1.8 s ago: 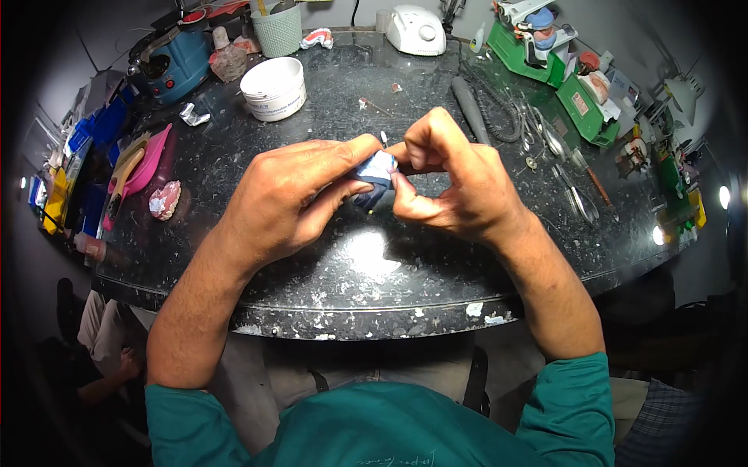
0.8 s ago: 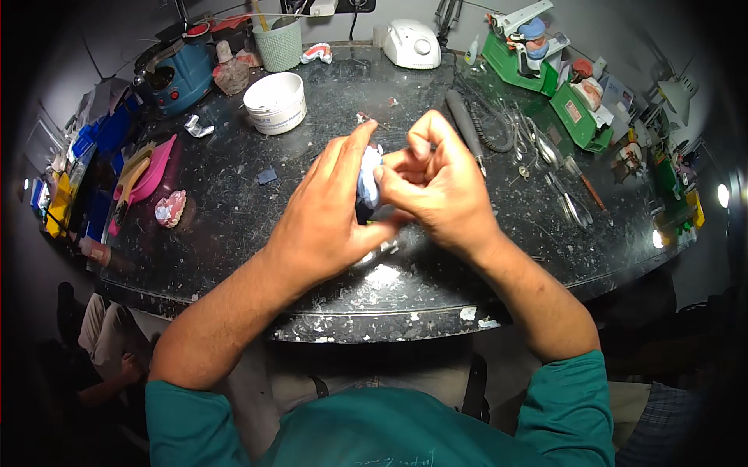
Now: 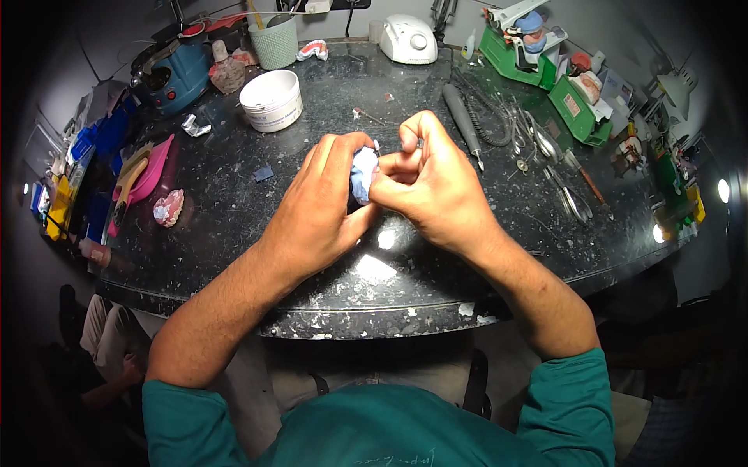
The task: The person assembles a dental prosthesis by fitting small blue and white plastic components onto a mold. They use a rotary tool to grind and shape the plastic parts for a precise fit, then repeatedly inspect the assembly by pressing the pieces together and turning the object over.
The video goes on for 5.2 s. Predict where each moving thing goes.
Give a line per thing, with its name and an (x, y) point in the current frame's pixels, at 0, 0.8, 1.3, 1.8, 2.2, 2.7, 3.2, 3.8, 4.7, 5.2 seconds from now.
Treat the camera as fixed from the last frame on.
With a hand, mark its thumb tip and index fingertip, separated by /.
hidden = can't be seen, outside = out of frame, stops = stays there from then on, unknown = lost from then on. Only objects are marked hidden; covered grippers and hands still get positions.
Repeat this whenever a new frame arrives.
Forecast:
blue horseshoe-shaped lower dental cast: (363, 175) (359, 176) (357, 182) (348, 185) (346, 181) (354, 175) (353, 182) (313, 146) (436, 123) (411, 130)
blue solid upper dental cast: hidden hidden hidden hidden hidden hidden hidden (357, 180) (339, 157) (321, 138)
small pink partial denture: hidden (366, 168) (359, 171) (366, 191) (364, 185) (368, 179) (368, 181) (385, 179) (410, 176) (410, 176)
left hand: (364, 204)/(367, 143) (328, 134)/(393, 180) (335, 149)/(386, 181) (374, 200)/(345, 160) (372, 196)/(340, 159) (380, 190)/(348, 155) (370, 195)/(345, 159) (299, 148)/(330, 116) (341, 168)/(355, 132) (295, 127)/(354, 129)
right hand: (371, 182)/(405, 151) (374, 176)/(378, 150) (378, 171)/(371, 151) (373, 190)/(380, 142) (369, 201)/(366, 147) (364, 195)/(381, 148) (363, 195)/(381, 153) (387, 164)/(394, 134) (437, 108)/(411, 111) (445, 102)/(403, 107)

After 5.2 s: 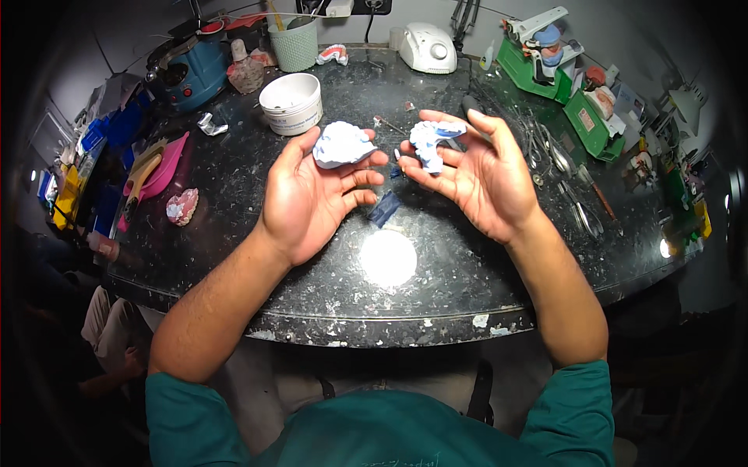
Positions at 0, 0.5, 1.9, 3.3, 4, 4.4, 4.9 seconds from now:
blue horseshoe-shaped lower dental cast: (432, 141) (403, 161) (408, 177) (417, 215) (417, 216) (427, 230) (425, 231)
blue solid upper dental cast: (342, 145) (371, 156) (400, 148) (410, 177) (409, 178) (413, 194) (413, 188)
left hand: (316, 132)/(375, 137) (345, 160)/(382, 121) (391, 208)/(385, 135) (386, 245)/(391, 153) (400, 266)/(392, 153) (397, 245)/(402, 163) (391, 255)/(391, 156)
right hand: (468, 114)/(424, 118) (393, 213)/(416, 119) (410, 208)/(417, 117) (408, 246)/(422, 150) (411, 256)/(422, 154) (405, 272)/(430, 153) (405, 272)/(438, 160)

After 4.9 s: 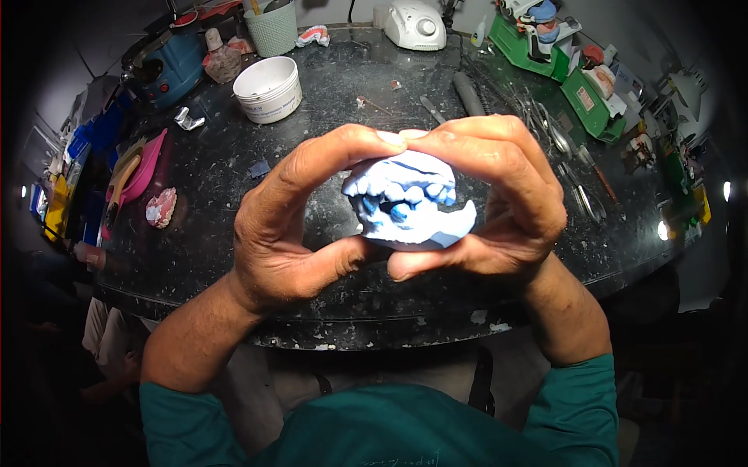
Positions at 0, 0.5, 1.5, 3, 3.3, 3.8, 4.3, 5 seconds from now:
blue horseshoe-shaped lower dental cast: (415, 224) (417, 225) (410, 225) (335, 191) (338, 193) (350, 176) (368, 187) (361, 184)
blue solid upper dental cast: (399, 176) (405, 178) (399, 178) (295, 157) (293, 158) (289, 160) stops
small pink partial denture: hidden hidden hidden (402, 156) (395, 153) (411, 143) (402, 148) (387, 175)
left hand: (376, 254)/(369, 139) (378, 255)/(375, 141) (382, 234)/(364, 128) (307, 170)/(301, 135) (338, 213)/(329, 177) (333, 183)/(344, 167) (372, 214)/(363, 165) (365, 207)/(356, 168)
right hand: (392, 274)/(426, 142) (395, 278)/(426, 148) (386, 260)/(423, 127) (406, 165)/(398, 145) (408, 164)/(400, 149) (412, 154)/(403, 135) (411, 156)/(397, 147) (406, 168)/(382, 143)

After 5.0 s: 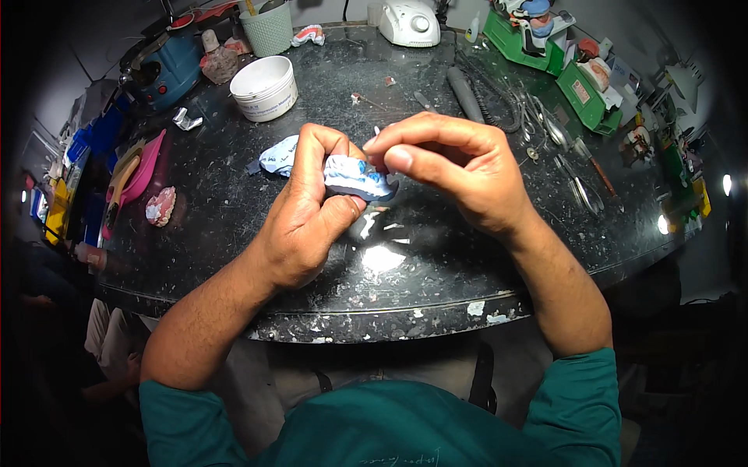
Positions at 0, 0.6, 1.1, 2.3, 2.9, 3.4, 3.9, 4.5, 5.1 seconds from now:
blue horseshoe-shaped lower dental cast: (355, 179) (349, 191) (344, 195) (352, 131) (432, 84) (415, 94) (375, 131) (372, 128) (352, 137)
blue solid upper dental cast: (279, 156) (279, 156) (279, 156) hidden (286, 160) (333, 121) (339, 130) (338, 126) (329, 137)
small pink partial denture: (378, 167) (366, 190) (360, 198) hidden hidden hidden hidden hidden hidden
left hand: (358, 199)/(349, 161) (348, 212)/(354, 172) (342, 213)/(340, 166) (346, 145)/(335, 125) (269, 180)/(318, 139) (317, 120)/(336, 91) (331, 150)/(347, 83) (330, 146)/(343, 80) (370, 175)/(348, 98)
right hand: (397, 160)/(373, 136) (383, 201)/(379, 175) (372, 211)/(370, 195) (372, 190)/(368, 104) (468, 77)/(436, 75) (420, 132)/(427, 53) (375, 194)/(390, 90) (373, 193)/(389, 90) (374, 188)/(354, 117)

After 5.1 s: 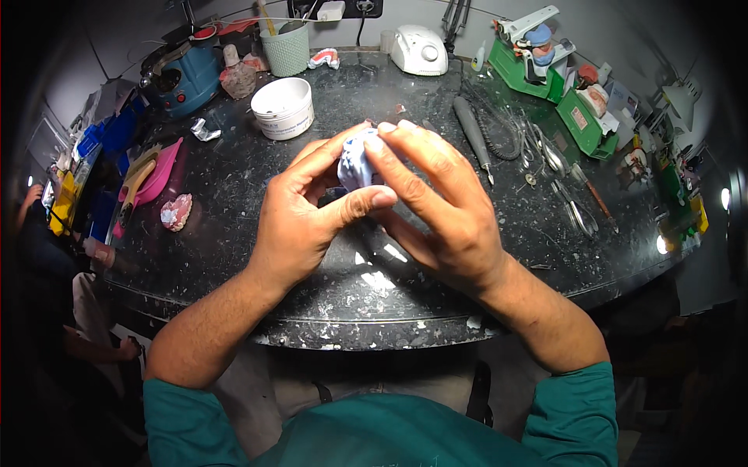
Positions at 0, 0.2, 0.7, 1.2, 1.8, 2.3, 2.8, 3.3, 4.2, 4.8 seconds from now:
blue horseshoe-shaped lower dental cast: (366, 161) (383, 165) (411, 224) (411, 222) (413, 225) (420, 227) (382, 234) (380, 249) (399, 204) (402, 219)
blue solid upper dental cast: (349, 161) (371, 140) (402, 184) (400, 181) (402, 185) (410, 185) (388, 190) (393, 205) (394, 171) (395, 184)
small pink partial denture: hidden hidden (393, 222) (394, 217) (400, 221) (395, 220) hidden hidden (384, 198) (389, 219)
left hand: (385, 197)/(365, 125) (380, 197)/(369, 127) (370, 239)/(377, 154) (372, 247)/(373, 155) (381, 251)/(383, 159) (382, 242)/(395, 152) (390, 268)/(351, 145) (394, 277)/(363, 162) (363, 218)/(372, 145) (365, 236)/(375, 157)
right hand: (385, 208)/(374, 145) (387, 215)/(394, 122) (398, 258)/(416, 152) (398, 262)/(416, 156) (400, 258)/(418, 157) (396, 253)/(425, 158) (410, 260)/(427, 159) (412, 276)/(431, 174) (395, 232)/(404, 142) (404, 257)/(411, 153)

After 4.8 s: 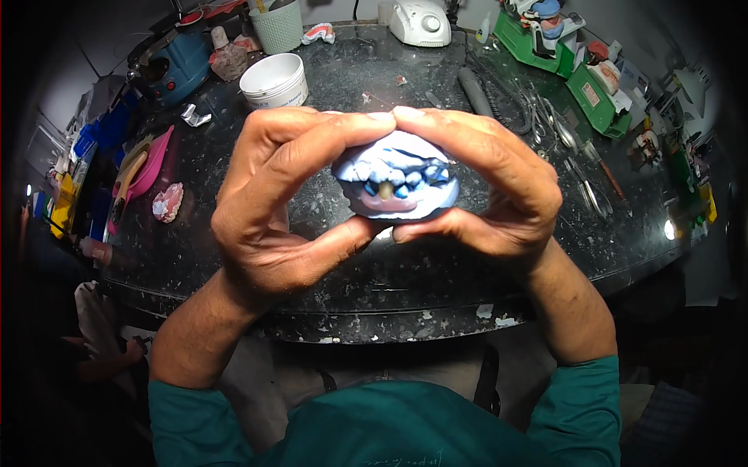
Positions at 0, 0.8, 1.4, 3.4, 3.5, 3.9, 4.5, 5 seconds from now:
blue horseshoe-shaped lower dental cast: (403, 200) (395, 198) (410, 192) (413, 189) (409, 184) (396, 182) (423, 237) (435, 251)
blue solid upper dental cast: (392, 158) (384, 158) (396, 151) (398, 153) (393, 151) (379, 148) (394, 191) (416, 193)
small pink partial denture: (387, 200) (390, 196) (398, 185) hidden (391, 189) (409, 173) (416, 235) (410, 243)
left hand: (362, 219)/(368, 126) (343, 213)/(364, 129) (372, 218)/(372, 124) (372, 199)/(365, 131) (367, 196)/(363, 130) (361, 211)/(363, 116) (400, 327)/(369, 146) (411, 316)/(362, 159)
right hand: (406, 242)/(411, 120) (401, 229)/(396, 114) (406, 223)/(413, 116) (403, 224)/(418, 118) (403, 221)/(413, 115) (407, 224)/(406, 105) (431, 309)/(427, 140) (433, 332)/(457, 158)

